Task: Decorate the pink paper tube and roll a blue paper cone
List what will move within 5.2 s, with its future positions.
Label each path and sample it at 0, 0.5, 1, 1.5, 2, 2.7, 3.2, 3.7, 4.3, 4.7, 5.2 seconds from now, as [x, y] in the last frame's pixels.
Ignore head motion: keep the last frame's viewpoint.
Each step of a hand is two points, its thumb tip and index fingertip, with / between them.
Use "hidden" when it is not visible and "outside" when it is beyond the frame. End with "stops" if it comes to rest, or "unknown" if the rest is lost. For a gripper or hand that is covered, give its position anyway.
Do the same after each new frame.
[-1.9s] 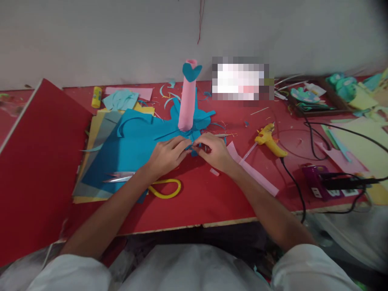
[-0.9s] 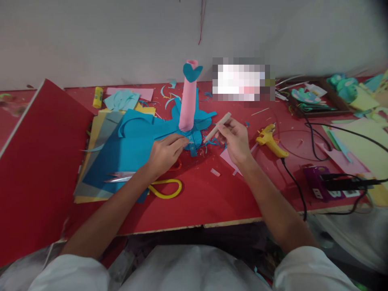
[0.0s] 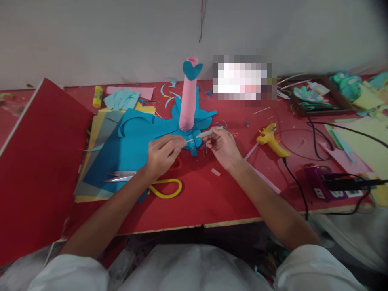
right hand: [212, 128]/[212, 135] [208, 130]/[208, 135] [209, 128]/[209, 133] [210, 129]/[212, 130] [210, 130]/[211, 131] [208, 131]/[210, 132] [208, 131]/[209, 132] [207, 131]/[209, 133] [204, 131]/[201, 131] [198, 135]/[201, 138] [194, 142]/[200, 145]

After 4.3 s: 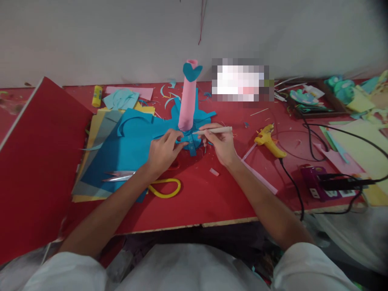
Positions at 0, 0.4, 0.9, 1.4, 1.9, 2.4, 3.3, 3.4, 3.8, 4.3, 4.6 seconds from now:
white pen: [214, 131] [210, 136] [206, 140] [205, 140] [208, 139] [225, 130] [227, 128] [222, 131] [205, 133] [201, 134] [201, 133]
left hand: [185, 141]/[184, 138] [179, 145]/[190, 144] [180, 147]/[190, 149] [180, 147]/[190, 149] [181, 147]/[189, 147] [191, 117]/[184, 84] [197, 116]/[185, 95] [199, 119]/[180, 91] [174, 143]/[183, 140] [175, 147]/[185, 144] [176, 146]/[185, 144]
right hand: [203, 131]/[200, 131] [197, 135]/[200, 138] [193, 142]/[199, 145] [194, 142]/[199, 147] [197, 140]/[202, 145] [215, 123]/[216, 132] [219, 122]/[213, 125] [212, 128]/[208, 127] [192, 135]/[197, 137] [188, 136]/[195, 139] [188, 135]/[195, 138]

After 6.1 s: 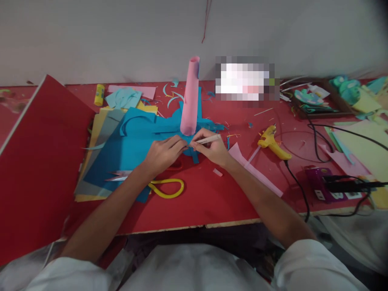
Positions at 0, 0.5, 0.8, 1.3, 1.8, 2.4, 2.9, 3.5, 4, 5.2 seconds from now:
white pen: [206, 140] [208, 139] [207, 138] [210, 138] [230, 130] [221, 131] [218, 131] stops
left hand: [186, 147]/[184, 147] [187, 149]/[185, 147] [184, 146]/[181, 150] [186, 147]/[184, 150] [184, 148]/[182, 150] [187, 148]/[182, 148] [177, 146]/[180, 148] [186, 148]/[190, 145] [183, 145]/[190, 143] [174, 144]/[178, 147]
right hand: [189, 144]/[193, 146] [194, 140]/[197, 143] [191, 140]/[195, 143] [197, 136]/[201, 141] [215, 125]/[219, 135] [207, 127]/[212, 134] [204, 128]/[208, 135] stops

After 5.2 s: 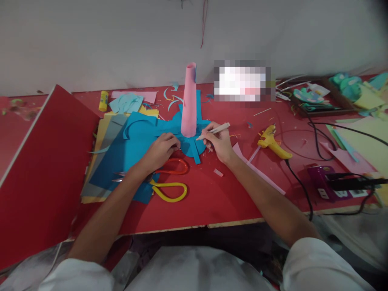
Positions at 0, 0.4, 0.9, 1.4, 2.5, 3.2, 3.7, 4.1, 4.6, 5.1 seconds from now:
white pen: [214, 131] [212, 133] [210, 133] [208, 134] [207, 136] [206, 136] [209, 135] [216, 130] [222, 130] [221, 130]
thin pale paper strip: hidden [188, 140] [188, 139] [188, 140] [188, 142] [187, 142] [189, 141] [191, 135] [198, 134] [196, 135]
left hand: [175, 146]/[179, 148] [180, 140]/[182, 140] [183, 140]/[183, 140] [182, 141]/[183, 142] [184, 142]/[186, 145] [183, 143]/[185, 145] [185, 142]/[187, 143] [187, 141]/[182, 139] [183, 139]/[170, 151] [185, 139]/[178, 149]
right hand: [201, 128]/[206, 135] [200, 130]/[204, 135] [200, 132]/[201, 134] [197, 135]/[200, 137] [195, 139]/[196, 138] [193, 140]/[194, 139] [196, 137]/[198, 137] [207, 128]/[207, 132] [205, 130]/[205, 134] [201, 134]/[203, 135]

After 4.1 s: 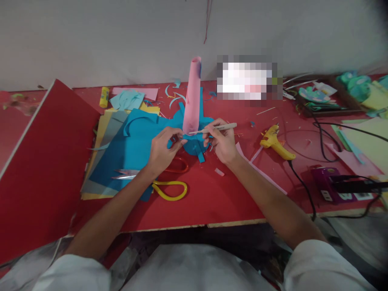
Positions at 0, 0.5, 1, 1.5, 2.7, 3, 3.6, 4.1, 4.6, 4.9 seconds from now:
thin pale paper strip: [193, 133] [199, 133] [198, 133] [197, 136] [197, 139] stops
left hand: [188, 139]/[184, 137] [184, 137]/[171, 150] [186, 138]/[179, 147] [189, 143]/[187, 142] [184, 147]/[193, 143] stops
right hand: [209, 126]/[209, 130] [207, 129]/[207, 133] [203, 132]/[204, 133] [201, 132]/[203, 134] [197, 134]/[200, 138] stops

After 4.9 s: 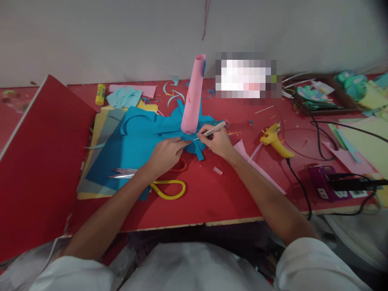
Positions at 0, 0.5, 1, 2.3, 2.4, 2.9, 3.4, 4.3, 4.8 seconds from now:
white pen: [212, 131] [216, 131] [214, 139] [212, 136] [212, 136] [209, 135] [211, 134] [215, 134] [211, 137]
right hand: [197, 134]/[200, 139] [199, 130]/[196, 137] [196, 136]/[193, 134] [193, 138]/[195, 140] [195, 137]/[195, 140] [194, 137]/[195, 141] [196, 138]/[197, 142] [198, 139]/[200, 142] [195, 140]/[197, 144]

